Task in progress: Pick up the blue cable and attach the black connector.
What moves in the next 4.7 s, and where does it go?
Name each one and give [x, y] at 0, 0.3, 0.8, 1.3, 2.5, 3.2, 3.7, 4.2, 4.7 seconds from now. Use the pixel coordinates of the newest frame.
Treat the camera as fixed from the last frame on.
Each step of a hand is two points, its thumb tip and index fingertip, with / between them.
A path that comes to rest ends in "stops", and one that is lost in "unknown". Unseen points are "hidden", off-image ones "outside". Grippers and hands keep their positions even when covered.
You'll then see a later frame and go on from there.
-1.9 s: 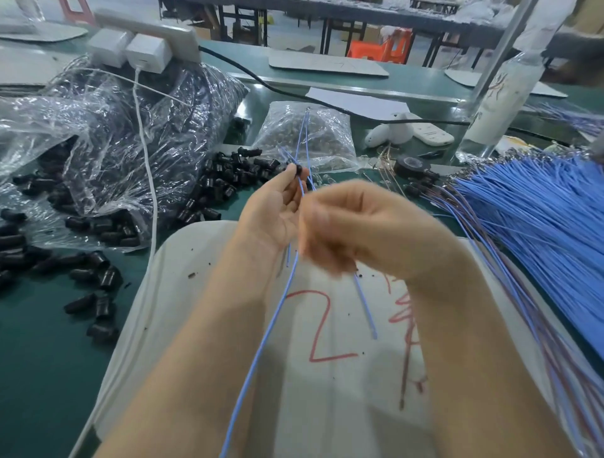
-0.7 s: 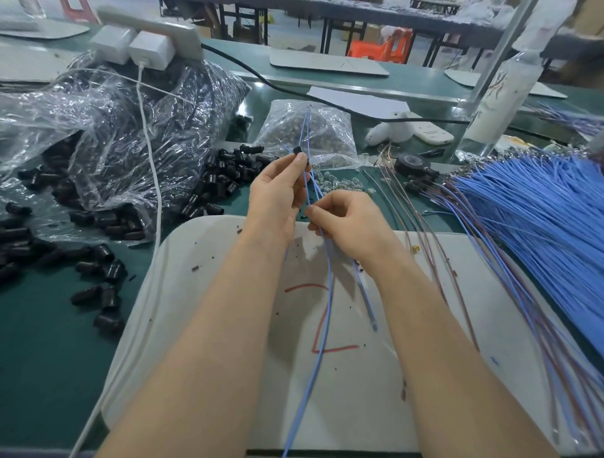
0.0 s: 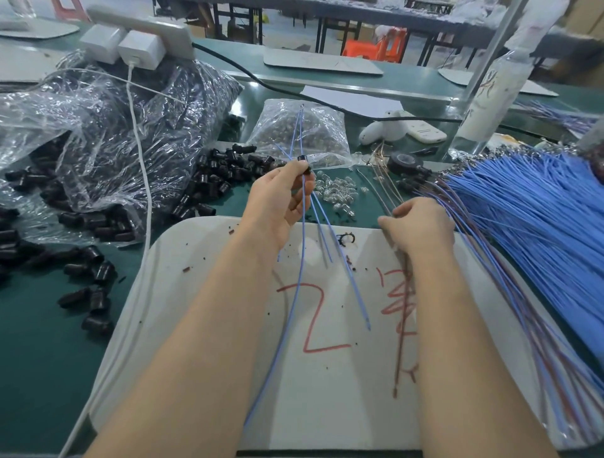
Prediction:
black connector: [303, 161] [311, 165] [327, 159] [360, 194] [347, 195] [347, 192] [351, 176] [280, 159] [313, 159]
blue cable: [293, 302] [298, 309] [308, 307] [304, 319] [293, 303] [286, 299] [288, 296] [289, 231] [298, 286]
brown cable: [407, 288] [402, 281] [432, 279] [383, 184] [463, 120] [441, 117] [408, 151] [269, 226] [286, 320]
left hand: [308, 165]/[309, 171] [314, 167]/[317, 170] [329, 164]/[331, 165] [355, 200]/[363, 201] [346, 202]/[347, 197] [345, 199]/[348, 195] [348, 183]/[355, 178] [282, 161]/[290, 166] [310, 165]/[314, 168]
right hand: [380, 215]/[394, 213] [383, 195]/[386, 201] [407, 153]/[387, 143] [418, 162]/[407, 165] [409, 152]/[407, 155] [363, 172]/[362, 177] [357, 163]/[353, 171] [254, 346]/[246, 347] [310, 198]/[316, 206]

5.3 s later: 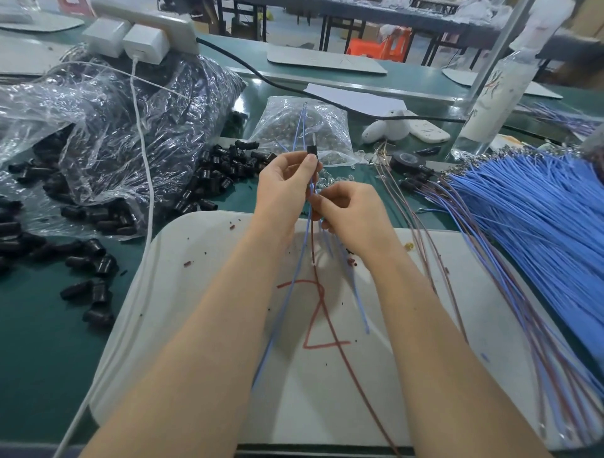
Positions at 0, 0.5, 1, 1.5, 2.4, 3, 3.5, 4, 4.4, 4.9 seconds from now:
black connector: [311, 151] [309, 150] [284, 150] [298, 165] [304, 162] [322, 172] [341, 180] [326, 185] [326, 186] [336, 182]
blue cable: [294, 279] [291, 273] [284, 231] [279, 281] [286, 269] [283, 278] hidden hidden hidden hidden
brown cable: [327, 316] [327, 316] [278, 324] [288, 314] [287, 317] [290, 326] [284, 337] [281, 342] stops
left hand: [310, 158]/[314, 158] [308, 157]/[312, 156] [282, 155]/[285, 147] [301, 173]/[303, 159] [305, 174]/[308, 161] [320, 183]/[328, 171] [326, 190]/[325, 184] [314, 192]/[322, 187] [321, 185]/[326, 186] [330, 186]/[341, 177]
right hand: [309, 194]/[311, 203] [311, 209]/[307, 221] [265, 284]/[280, 299] [329, 175]/[317, 166] [324, 183]/[324, 175] [358, 171]/[351, 165] [333, 175]/[340, 183] [325, 192]/[325, 185] [343, 181]/[335, 170] [338, 186]/[337, 175]

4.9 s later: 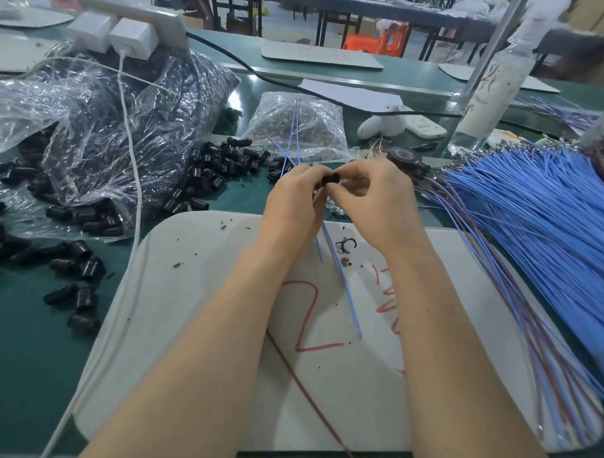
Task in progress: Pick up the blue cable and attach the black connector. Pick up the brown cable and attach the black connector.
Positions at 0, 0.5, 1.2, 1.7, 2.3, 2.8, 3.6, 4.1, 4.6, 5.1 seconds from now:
black connector: [330, 179] [332, 177] [323, 184] [324, 184] [333, 193] [338, 193] [426, 35] hidden hidden hidden
blue cable: hidden hidden hidden hidden hidden hidden [499, 128] [539, 283] hidden hidden
brown cable: [274, 342] [267, 368] [262, 368] [231, 256] [219, 259] [216, 266] outside hidden hidden hidden
left hand: [324, 183]/[335, 175] [321, 184]/[326, 179] [316, 186]/[319, 184] [315, 183]/[321, 183] [335, 197]/[337, 192] [339, 199]/[340, 196] [449, 36]/[450, 45] [440, 140]/[449, 136] [185, 106]/[186, 96] [244, 131]/[245, 120]
right hand: [332, 183]/[331, 172] [328, 181]/[335, 175] [341, 173]/[335, 166] [343, 176]/[335, 173] [342, 191]/[341, 184] [345, 183]/[346, 191] [540, 193]/[537, 205] [442, 181]/[449, 177] [260, 172]/[251, 158] [267, 165]/[262, 159]

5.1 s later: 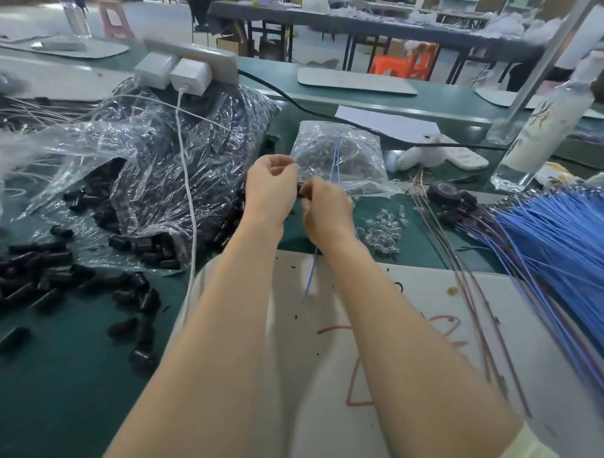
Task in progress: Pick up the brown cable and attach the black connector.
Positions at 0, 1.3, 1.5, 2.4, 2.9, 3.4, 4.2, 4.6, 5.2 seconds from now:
black connector: [302, 190] [395, 234] [389, 227] [372, 209] [354, 171] [317, 188] [367, 200] stops
blue cable: hidden [468, 199] [448, 190] [458, 190] [357, 212] [302, 295] [363, 347] stops
left hand: [291, 168]/[293, 158] [393, 238]/[399, 238] [388, 232]/[391, 229] [373, 214]/[380, 202] [353, 175]/[363, 181] [320, 185]/[327, 190] [364, 200]/[372, 206] [359, 200]/[368, 206] [361, 201]/[366, 204]
right hand: [308, 198]/[303, 191] [462, 187]/[460, 188] [389, 209]/[386, 214] [382, 202]/[383, 205] [360, 198]/[360, 178] [314, 412]/[304, 405] [356, 216]/[353, 229] [349, 222]/[346, 228] [353, 214]/[354, 222]

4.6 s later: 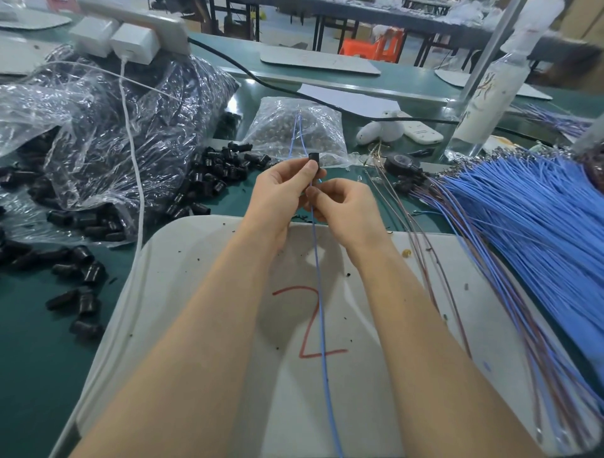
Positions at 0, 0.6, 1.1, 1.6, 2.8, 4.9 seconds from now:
black connector: [313, 159] [316, 160] [303, 164] [300, 159] [343, 188] hidden
blue cable: [321, 307] [323, 309] [322, 309] [313, 305] [286, 314] hidden
brown cable: hidden hidden hidden [397, 203] [391, 165] [276, 302]
left hand: [313, 164]/[320, 167] [315, 165]/[318, 165] [306, 168]/[309, 170] [305, 167]/[311, 168] [343, 197]/[348, 194] unknown
right hand: [307, 190]/[304, 195] [311, 182]/[313, 191] [299, 194]/[302, 198] [390, 221]/[405, 218] [352, 174]/[347, 182] [314, 185]/[315, 191]

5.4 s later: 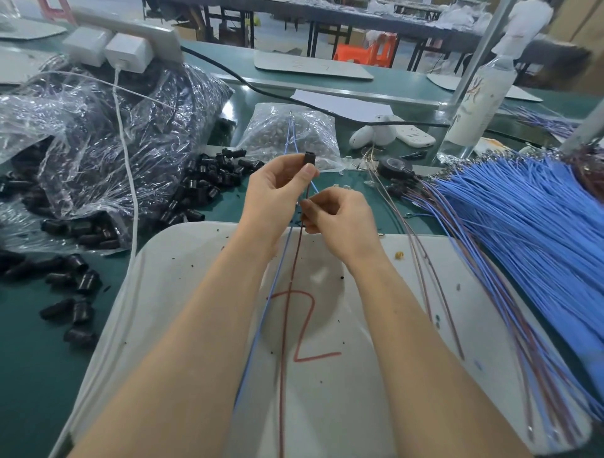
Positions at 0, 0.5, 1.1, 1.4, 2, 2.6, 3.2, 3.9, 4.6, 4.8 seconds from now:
black connector: [310, 158] [296, 173] [297, 175] [313, 175] [318, 191] [315, 200] [334, 182] [302, 187] stops
blue cable: [273, 288] [270, 301] [271, 303] [264, 309] [259, 310] [255, 316] hidden hidden hidden hidden
brown cable: [287, 307] [292, 311] [292, 312] [288, 313] [285, 319] [282, 322] [283, 320] [272, 321] stops
left hand: [308, 171]/[310, 164] [295, 184]/[303, 170] [293, 185]/[303, 173] [304, 188]/[319, 174] [311, 191]/[317, 196] [307, 197]/[312, 202] [324, 199]/[329, 178] [305, 195]/[306, 185] stops
right hand: [302, 202]/[302, 209] [354, 199]/[345, 196] [308, 191]/[310, 187] [319, 182]/[312, 175] [324, 180]/[326, 182] [326, 178]/[325, 187] [317, 177]/[324, 204] [320, 201]/[316, 194] [330, 201]/[328, 192] [327, 190]/[325, 190]

